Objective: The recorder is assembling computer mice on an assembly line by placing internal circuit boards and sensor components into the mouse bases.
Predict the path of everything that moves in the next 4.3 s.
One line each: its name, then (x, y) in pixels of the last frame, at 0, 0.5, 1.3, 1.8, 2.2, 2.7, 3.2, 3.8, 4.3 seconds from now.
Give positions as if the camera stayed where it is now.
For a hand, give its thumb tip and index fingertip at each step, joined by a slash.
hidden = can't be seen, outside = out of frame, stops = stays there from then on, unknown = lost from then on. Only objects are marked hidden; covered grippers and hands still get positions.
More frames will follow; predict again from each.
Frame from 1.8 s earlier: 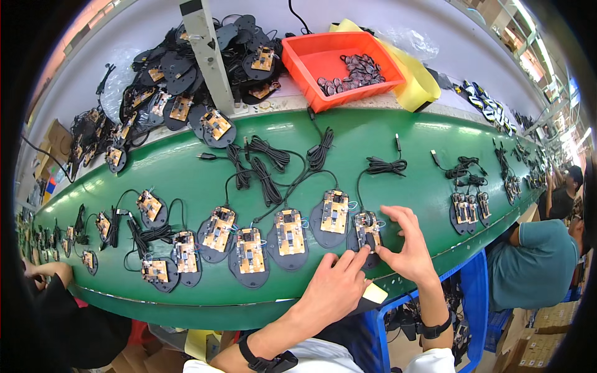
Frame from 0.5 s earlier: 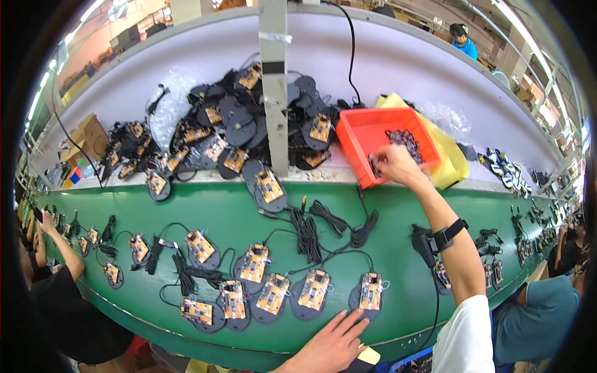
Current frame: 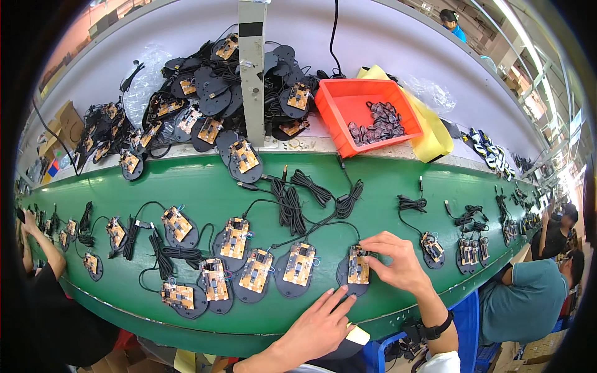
black adhesive strip with yellow backing: (349, 342) (345, 342) (319, 342) (322, 336) (327, 343) (353, 334) (357, 329) (351, 331) (345, 344)
small black adhesive pad: hidden hidden hidden hidden (380, 301) (362, 267) (362, 267) (359, 268) hidden
left hand: (352, 329)/(337, 324) (350, 330)/(337, 325) (311, 317)/(296, 333) (316, 312)/(301, 328) (324, 324)/(309, 332) (360, 318)/(341, 311) (363, 310)/(343, 307) (359, 313)/(340, 306) (354, 327)/(335, 320)
right hand: (368, 260)/(364, 247) (363, 261)/(360, 244) (317, 342)/(321, 334) (324, 330)/(327, 322) (383, 296)/(382, 291) (368, 273)/(369, 266) (368, 271)/(368, 265) (363, 266)/(391, 230) (368, 279)/(377, 254)

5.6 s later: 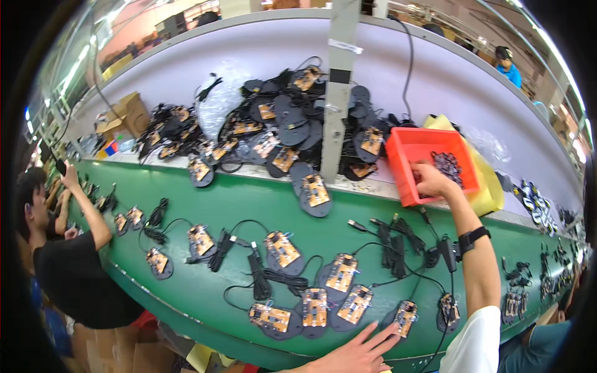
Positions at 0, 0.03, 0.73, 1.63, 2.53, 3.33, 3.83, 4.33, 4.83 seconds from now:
wired mouse base with circuit board: (403, 320) (402, 320) (408, 318) (424, 323) (386, 325) stops
wired mouse base with circuit board: (340, 274) (340, 274) (274, 259) (294, 264) stops
black adhesive strip with yellow backing: hidden hidden (269, 325) outside (362, 369) outside outside outside outside
handful of mouse scroll wheels: hidden hidden (463, 261) (448, 319) hidden hidden hidden hidden hidden
left hand: (381, 368)/(373, 357) (380, 365)/(372, 354) (257, 287)/(249, 293) (399, 364)/(387, 358) (366, 359)/(351, 354) (357, 368)/(350, 367) outside outside (368, 368)/(369, 363)
right hand: (411, 187)/(405, 167) (411, 185)/(405, 168) (471, 240)/(458, 239) (435, 324)/(440, 306) (394, 321)/(399, 308) outside/(360, 367) outside outside outside/(391, 364)

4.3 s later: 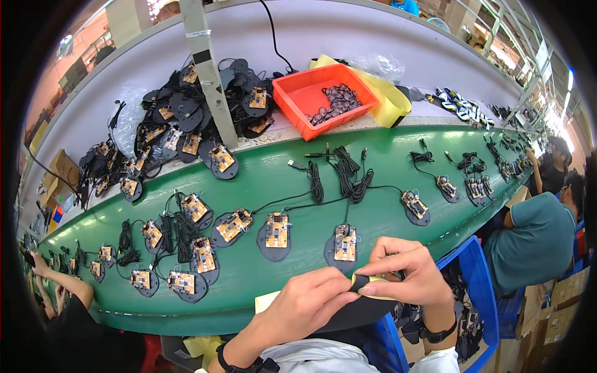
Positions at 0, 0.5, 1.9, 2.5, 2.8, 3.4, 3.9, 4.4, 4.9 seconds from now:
black adhesive strip with yellow backing: (354, 300) (339, 297) (325, 309) (320, 319) (313, 314) (315, 313) (342, 314) (353, 289) (352, 287)
small black adhesive pad: hidden hidden hidden hidden hidden hidden (359, 250) (344, 251) (343, 247)
left hand: (353, 300)/(347, 289) (330, 288)/(326, 282) (326, 310)/(325, 295) (317, 303)/(307, 302) (315, 311)/(307, 305) (309, 295)/(304, 297) (334, 312)/(322, 301) (348, 290)/(335, 278) (345, 286)/(333, 276)
right hand: (364, 294)/(356, 273) (345, 286)/(343, 272) (333, 305)/(332, 293) (319, 314)/(321, 302) (315, 306)/(315, 295) (327, 295)/(329, 291) (366, 253)/(367, 247) (350, 251)/(349, 244) (350, 248)/(350, 238)

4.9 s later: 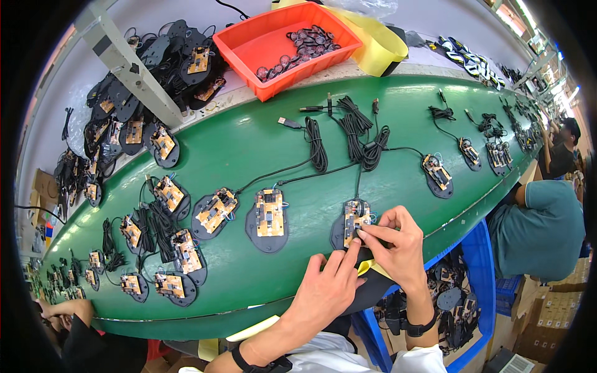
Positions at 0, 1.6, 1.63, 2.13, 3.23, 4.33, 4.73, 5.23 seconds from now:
wired mouse base with circuit board: (354, 227) (347, 261) stops
black adhesive strip with yellow backing: (368, 284) outside outside outside outside hidden hidden outside
left hand: (359, 282)/(344, 271) outside outside outside outside unknown
right hand: (366, 235)/(368, 222) outside outside outside outside outside unknown

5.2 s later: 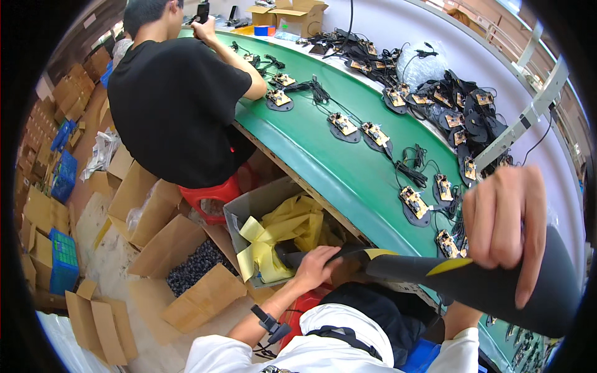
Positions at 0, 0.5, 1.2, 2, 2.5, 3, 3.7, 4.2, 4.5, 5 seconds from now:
black adhesive strip with yellow backing: (466, 280) (247, 235) (239, 224) hidden hidden (520, 358) (507, 343) (558, 311) (306, 293) (294, 295)
left hand: (336, 265)/(337, 247) (220, 227)/(217, 204) (293, 302)/(194, 280) unknown
right hand: (533, 280)/(520, 300) (339, 293)/(333, 266) (242, 192)/(233, 197) unknown

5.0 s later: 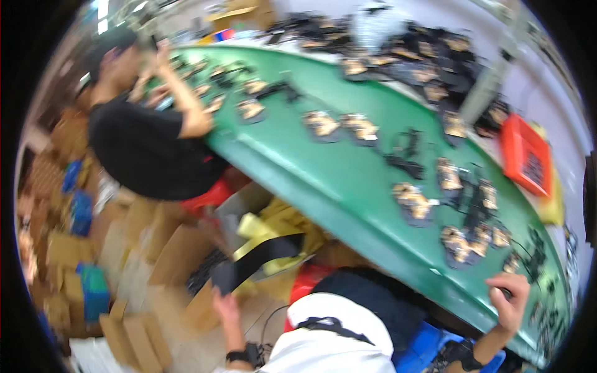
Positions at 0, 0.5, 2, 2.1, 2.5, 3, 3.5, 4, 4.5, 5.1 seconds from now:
wired mouse base with circuit board: (514, 279) (514, 279) (514, 279) (514, 279) (524, 260) (547, 277) (544, 260) (545, 266) (545, 271) (545, 271)
wired mouse base with circuit board: (495, 232) (495, 232) (505, 209) (503, 209) (517, 209) (517, 209) (509, 192) (497, 171) (512, 147) (512, 147)
wired mouse base with circuit board: (477, 197) (477, 197) (468, 183) (464, 179) (462, 171) stops
left hand: (225, 291)/(219, 286) (232, 250)/(225, 250) (500, 208)/(506, 195) (497, 204)/(503, 191) (518, 213)/(522, 195) (544, 199)/(543, 193) (553, 242)/(550, 239) (516, 189)/(511, 179) (501, 206)/(520, 188) (489, 137)/(457, 102)
right hand: (490, 290)/(488, 284) (572, 208)/(571, 208) (519, 208)/(522, 210) (517, 209)/(519, 210) (543, 248)/(554, 241) (568, 249)/(570, 258) (569, 230)/(571, 240) (558, 247)/(567, 247) (517, 264)/(517, 267) (528, 276)/(525, 281)

